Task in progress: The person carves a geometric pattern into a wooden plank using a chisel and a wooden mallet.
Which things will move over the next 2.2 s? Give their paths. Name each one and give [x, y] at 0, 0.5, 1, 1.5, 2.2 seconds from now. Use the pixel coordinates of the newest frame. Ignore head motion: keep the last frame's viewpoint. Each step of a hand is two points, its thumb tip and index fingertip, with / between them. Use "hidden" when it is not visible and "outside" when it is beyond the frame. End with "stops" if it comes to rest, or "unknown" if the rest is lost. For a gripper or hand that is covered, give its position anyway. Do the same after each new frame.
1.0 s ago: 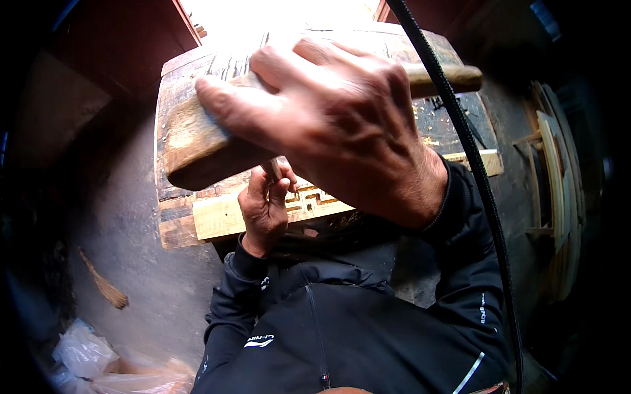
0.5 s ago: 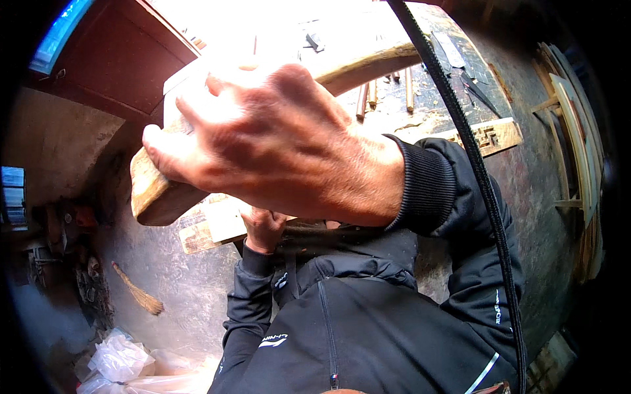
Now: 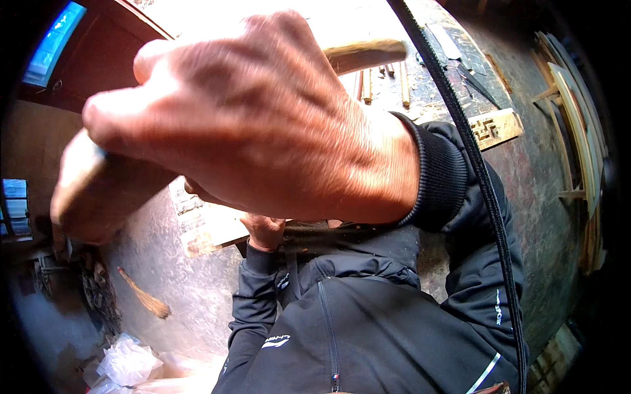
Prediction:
wooden mallet: [197, 113] [160, 77] [230, 120] [226, 130] [231, 100]
wooden-handled chisel: [241, 188] [232, 193] [222, 192] [223, 189] hidden
left hand: [281, 199]/[262, 181] [267, 189]/[258, 178] [257, 194]/[248, 188] [255, 193]/[248, 187] [263, 195]/[249, 181]
right hand: [147, 139]/[154, 124] [215, 95]/[198, 75] [224, 110]/[205, 93] [212, 131]/[212, 108] [176, 147]/[158, 129]

